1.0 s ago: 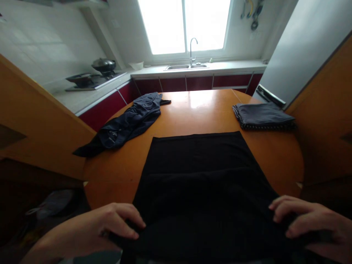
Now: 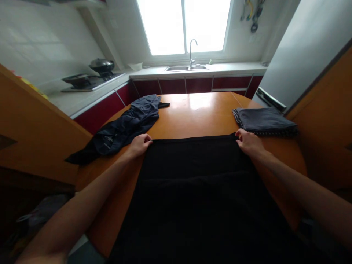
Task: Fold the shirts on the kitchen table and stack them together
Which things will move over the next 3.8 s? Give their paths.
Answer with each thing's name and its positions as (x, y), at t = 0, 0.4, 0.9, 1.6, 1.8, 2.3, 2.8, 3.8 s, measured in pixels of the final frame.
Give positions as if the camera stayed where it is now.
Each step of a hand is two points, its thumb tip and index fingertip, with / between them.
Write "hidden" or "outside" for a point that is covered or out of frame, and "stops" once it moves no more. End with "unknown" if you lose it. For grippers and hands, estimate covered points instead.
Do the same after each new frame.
black shirt: (197, 189) (193, 164) (192, 164) (194, 166) (194, 166) stops
left hand: (153, 142)/(152, 142) (159, 127)/(159, 125) (178, 154)/(177, 155) (182, 160)/(181, 160) (181, 160)/(180, 161) (183, 157)/(180, 160) (192, 170)/(199, 155) (148, 183)/(152, 162)
right hand: (237, 140)/(236, 137) (220, 124)/(220, 123) (213, 153)/(215, 152) (217, 155)/(221, 156) (223, 155)/(225, 154) (232, 156)/(234, 154) (204, 153)/(198, 143) (232, 170)/(225, 153)

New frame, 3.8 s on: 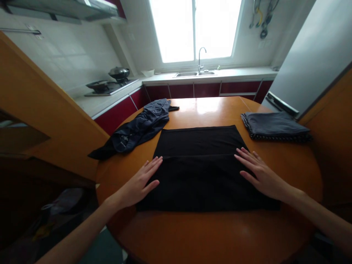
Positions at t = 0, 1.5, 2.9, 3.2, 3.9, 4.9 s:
black shirt: (202, 167) (202, 150) (199, 150) (200, 151) (203, 134) (205, 151)
left hand: (159, 179)/(163, 159) (163, 134)/(163, 135) (172, 139)/(171, 132) (172, 138)/(170, 138) (170, 123)/(166, 122) (202, 142)/(204, 135)
right hand: (241, 171)/(234, 155) (237, 129)/(237, 130) (221, 136)/(221, 129) (227, 135)/(226, 134) (234, 120)/(236, 119) (212, 137)/(207, 129)

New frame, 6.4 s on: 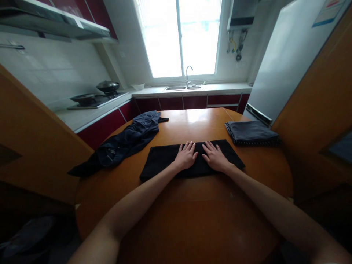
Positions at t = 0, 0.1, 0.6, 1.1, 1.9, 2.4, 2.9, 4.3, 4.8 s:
black shirt: (195, 161) (195, 161) (187, 158) (188, 157) (191, 159) (195, 160) (184, 158) (182, 161) (185, 161)
left hand: (197, 151)/(195, 143) (198, 153)/(196, 144) (207, 164)/(209, 151) (215, 182)/(222, 166) (204, 155)/(200, 145) (197, 144)/(197, 139) (169, 146)/(168, 140) (171, 148)/(172, 142) (179, 155)/(173, 145)
right hand: (204, 153)/(203, 144) (203, 155)/(203, 145) (230, 143)/(229, 143) (225, 148)/(229, 150) unknown

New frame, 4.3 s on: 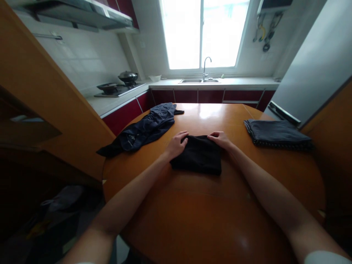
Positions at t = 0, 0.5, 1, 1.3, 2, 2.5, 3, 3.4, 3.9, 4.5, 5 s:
left hand: (186, 140)/(188, 134) (194, 148)/(188, 138) unknown
right hand: (207, 137)/(208, 139) (210, 135)/(213, 137) (215, 166)/(208, 152) (217, 172)/(201, 156) (216, 168)/(208, 157) (207, 143)/(205, 135) (211, 139)/(209, 133) (211, 139)/(209, 133) (211, 140)/(209, 134) (215, 143)/(218, 145) (211, 139)/(216, 146)

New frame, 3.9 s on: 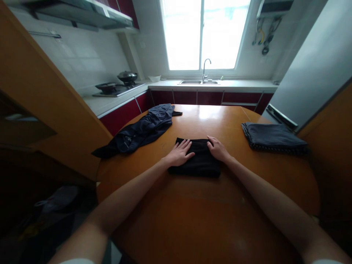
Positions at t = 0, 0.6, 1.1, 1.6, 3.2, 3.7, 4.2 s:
black shirt: (197, 158) (194, 157) (191, 155) (191, 153) (272, 133) (267, 133) (267, 133)
left hand: (194, 153)/(192, 142) (179, 145)/(176, 141) (184, 149)/(182, 139) (184, 149)/(184, 135) (260, 128)/(254, 119) (265, 127)/(258, 119) (268, 131)/(265, 126)
right hand: (208, 142)/(207, 136) (212, 146)/(215, 148) (208, 141)/(213, 148) (207, 140)/(209, 144) (282, 122)/(285, 124) (273, 121)/(274, 119) (283, 120)/(286, 118)

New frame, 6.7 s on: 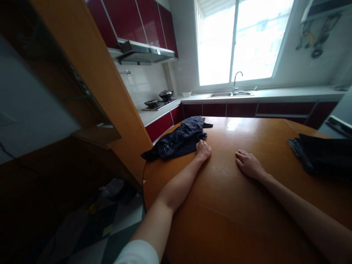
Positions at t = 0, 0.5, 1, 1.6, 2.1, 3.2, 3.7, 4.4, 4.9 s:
navy button-up shirt: (183, 137) (196, 140) (201, 142) (237, 155) hidden (246, 178) (237, 175) (239, 178) (243, 178)
left hand: (209, 146)/(206, 144) (230, 157)/(232, 150) (233, 158)/(241, 157) (221, 143)/(223, 142) (206, 134)/(209, 132) (216, 145)/(216, 139) (191, 146)/(189, 140) (186, 150)/(188, 140) (202, 176)/(206, 174)
right hand: (237, 159)/(234, 154) (238, 157)/(239, 145) (240, 157)/(234, 155) (299, 188)/(287, 180) unknown

